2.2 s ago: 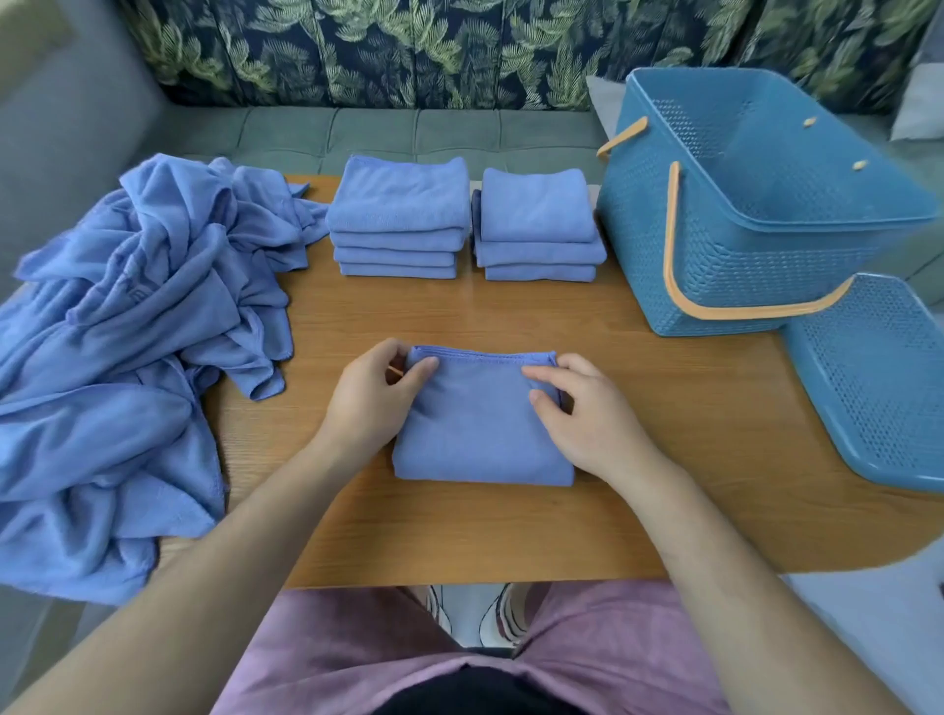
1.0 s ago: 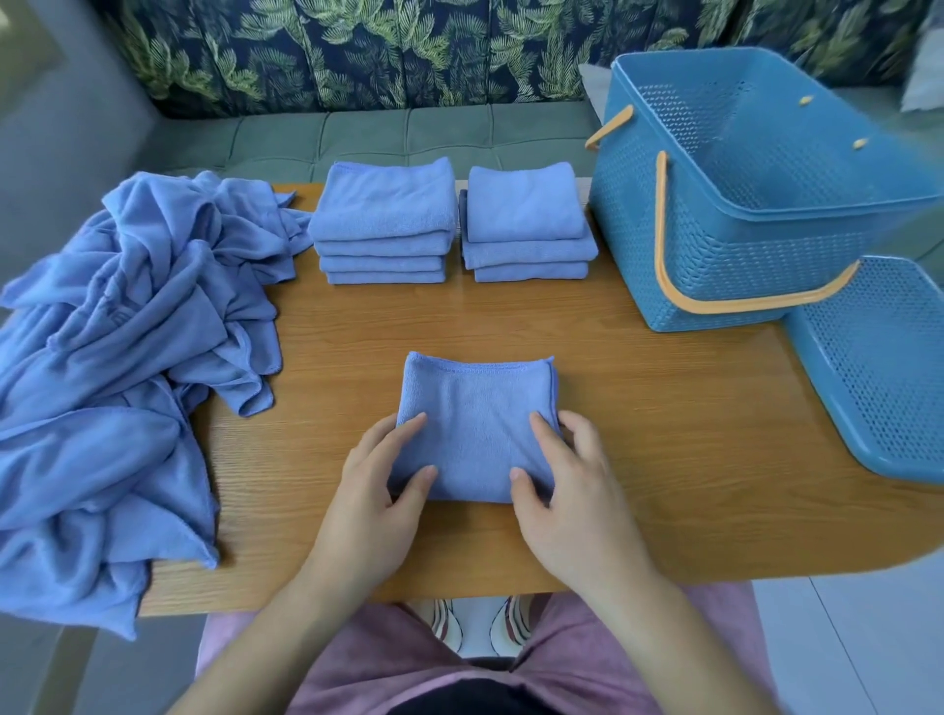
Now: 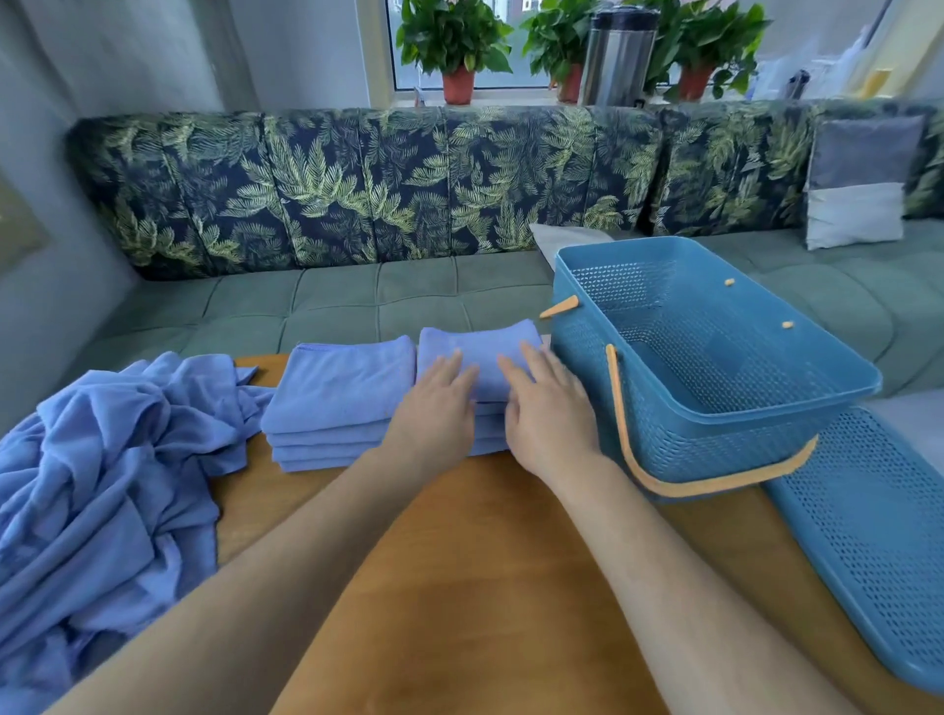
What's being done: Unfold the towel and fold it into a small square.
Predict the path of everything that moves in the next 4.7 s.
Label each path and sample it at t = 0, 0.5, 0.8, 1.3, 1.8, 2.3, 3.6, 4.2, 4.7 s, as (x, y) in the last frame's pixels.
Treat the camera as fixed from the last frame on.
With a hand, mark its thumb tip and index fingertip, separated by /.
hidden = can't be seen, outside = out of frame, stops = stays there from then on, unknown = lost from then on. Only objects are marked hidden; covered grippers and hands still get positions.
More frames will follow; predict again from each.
blue towel: hidden hidden hidden (11, 555) (117, 566) (346, 637) (338, 650) (356, 655) (446, 668)
left hand: (464, 400)/(469, 371) (417, 421)/(436, 413) (234, 486)/(265, 473) (3, 559)/(7, 557) (97, 626)/(106, 643) (378, 606)/(376, 572) outside/(330, 698) (341, 594)/(341, 629) (432, 616)/(446, 622)
right hand: (516, 400)/(507, 362) (449, 427)/(447, 420) (266, 471)/(263, 460) (62, 573)/(75, 550) (183, 538)/(197, 545) (418, 609)/(397, 618) (335, 675)/(335, 635) (368, 622)/(395, 591) (506, 585)/(482, 589)

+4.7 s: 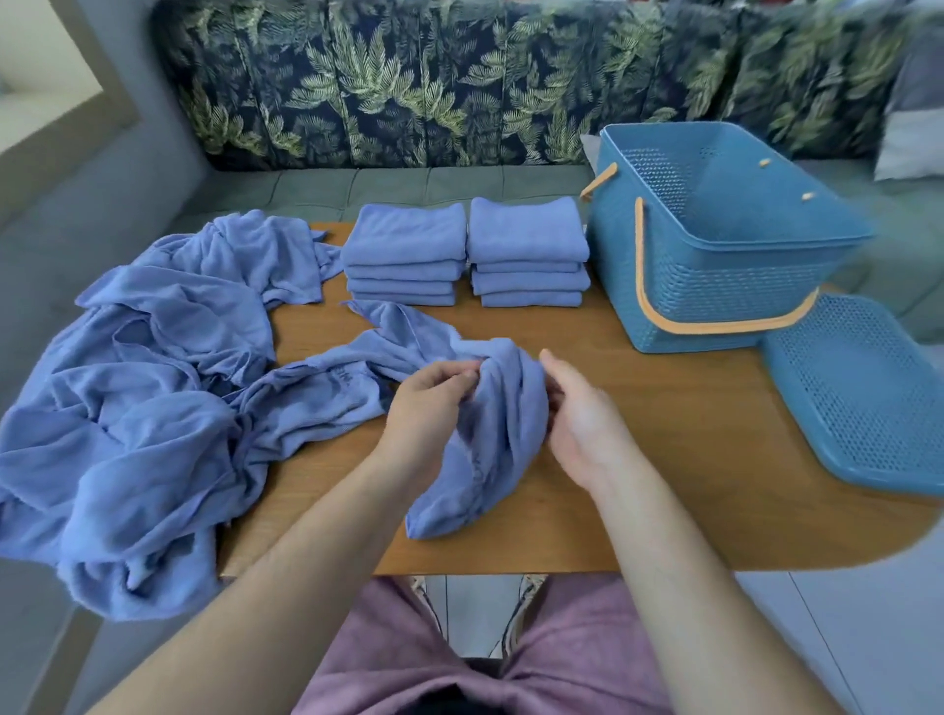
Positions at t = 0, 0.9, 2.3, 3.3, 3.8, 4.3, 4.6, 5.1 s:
blue towel: (479, 413) (463, 429) (473, 171) (505, 280) (506, 399) (505, 389) (507, 439) (503, 455)
left hand: (472, 376)/(482, 382) (374, 368)/(364, 374) outside (364, 241)/(356, 238) (388, 444)/(396, 441) (478, 422)/(472, 386) (482, 488)/(472, 439) (470, 388)/(460, 360)
right hand: (530, 359)/(510, 370) (564, 373)/(559, 379) outside (678, 258)/(678, 262) (606, 469)/(609, 467) (532, 428)/(544, 386) (528, 499)/(549, 458) (529, 399)/(538, 367)

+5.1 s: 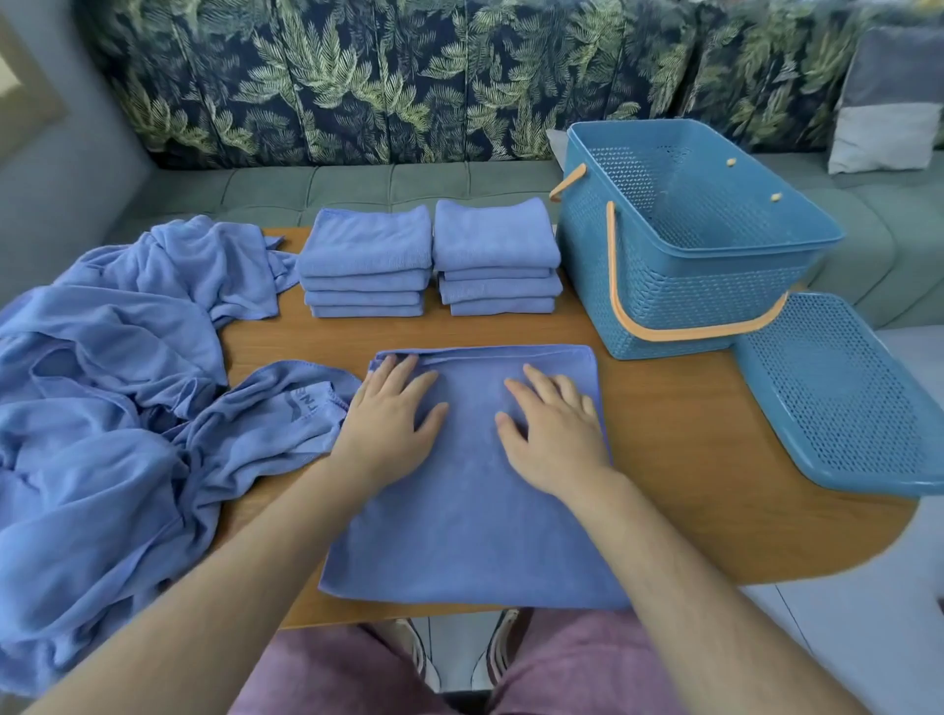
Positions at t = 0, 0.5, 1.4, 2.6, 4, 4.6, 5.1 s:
blue towel: (479, 475) (482, 474) (481, 472) (479, 457) (463, 410) (462, 445) (464, 450)
left hand: (441, 406)/(431, 375) (402, 353)/(404, 340) (386, 353)/(393, 347) (382, 323)/(383, 323) (348, 285)/(348, 288) (334, 488)/(341, 479) (356, 484)/(355, 483)
right hand: (504, 414)/(512, 379) (561, 364)/(560, 341) (578, 363)/(578, 363) (578, 352)/(574, 346) (583, 295)/(575, 294) (599, 486)/(587, 474) (571, 485)/(570, 473)

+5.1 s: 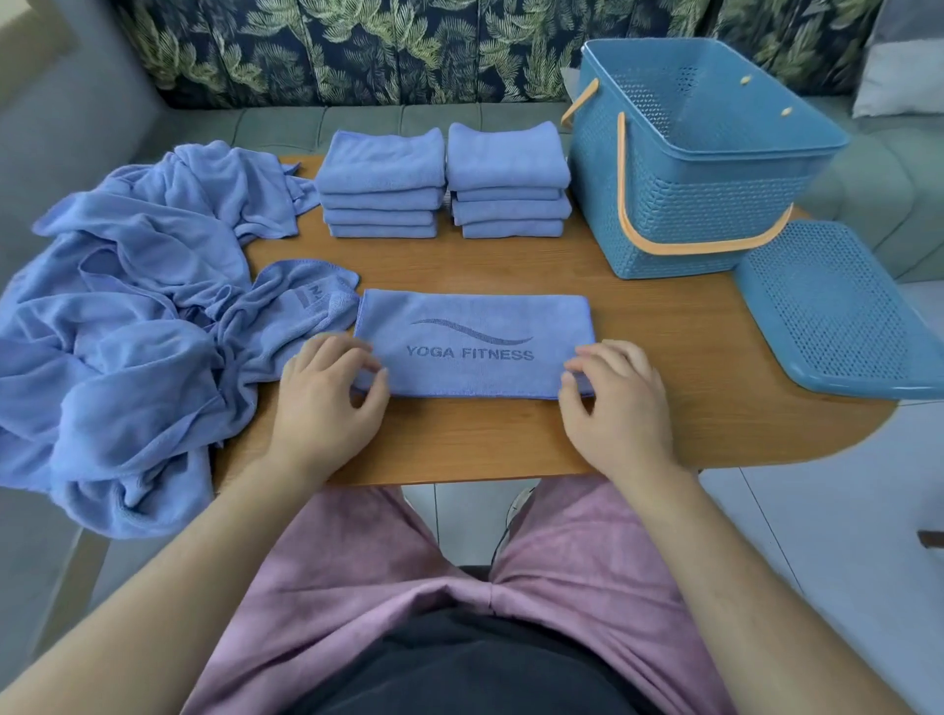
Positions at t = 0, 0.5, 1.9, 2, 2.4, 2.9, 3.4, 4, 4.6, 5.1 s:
blue towel: (475, 345) (468, 348) (485, 367) (478, 369) (481, 375) (479, 402) (477, 359) (472, 363) (472, 349) (391, 151)
left hand: (377, 372)/(375, 374) (419, 335)/(401, 294) (451, 386)/(464, 347) (448, 393)/(454, 351) (470, 494)/(472, 404) (436, 450)/(440, 443) (446, 314)/(434, 279) (455, 357)/(451, 316) (433, 347)/(434, 306) (342, 136)/(343, 90)
right hand: (573, 377)/(572, 370) (522, 338)/(540, 304) (499, 386)/(500, 340) (489, 404)/(488, 360) (495, 506)/(494, 412) (533, 449)/(535, 410) (524, 335)/(517, 320) (482, 360)/(486, 322) (514, 353)/(515, 308) (440, 144)/(442, 106)

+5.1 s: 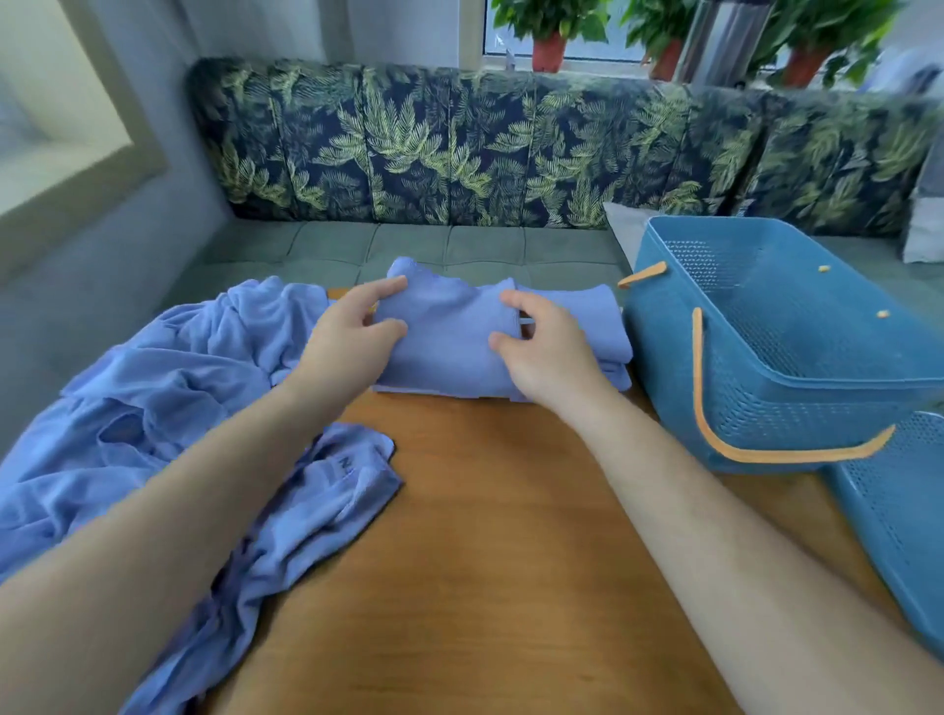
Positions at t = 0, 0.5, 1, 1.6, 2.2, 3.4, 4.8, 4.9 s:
blue towel: (445, 335) (437, 304) stops
blue towel: (310, 509) (310, 509) (310, 509) (297, 513) (465, 564) (350, 572) (414, 574) (428, 560)
left hand: (396, 321)/(403, 274) (398, 292)/(394, 291) (414, 324)/(416, 322) (277, 531)/(289, 526) (480, 539)/(475, 509) (360, 516)/(332, 480) (395, 407)/(370, 413) (380, 393)/(352, 405)
right hand: (499, 332)/(503, 290) (472, 313)/(478, 309) (432, 332)/(441, 305) (281, 578)/(300, 541) (522, 537)/(506, 523) (362, 557)/(411, 528) (587, 438)/(577, 452) (617, 406)/(604, 424)

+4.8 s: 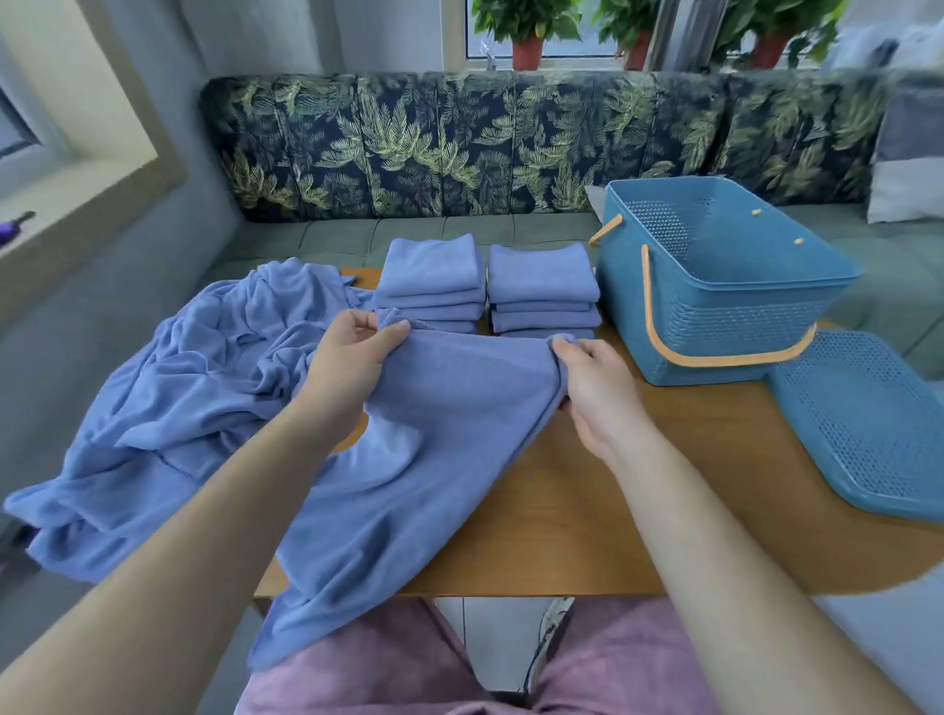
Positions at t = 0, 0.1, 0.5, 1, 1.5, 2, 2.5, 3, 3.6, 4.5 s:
blue towel: (428, 450) (438, 437) (456, 427) (465, 302) (470, 317) (464, 311) (499, 352) (488, 222) (493, 411) (494, 455)
left hand: (407, 320)/(387, 328) (395, 305)/(374, 321) (365, 304)/(351, 302) (308, 109)/(293, 94) (328, 176)/(324, 152) (299, 164)/(314, 159) (321, 141)/(313, 140) (305, 104)/(308, 112) (390, 451)/(388, 458) (424, 510)/(426, 461)
right hand: (554, 338)/(550, 357) (574, 310)/(569, 330) (593, 296)/(592, 305) (653, 90)/(629, 66) (595, 186)/(576, 142) (622, 162)/(604, 167) (677, 146)/(675, 138) (681, 132)/(664, 123) (621, 458)/(612, 454) (581, 531)/(573, 484)

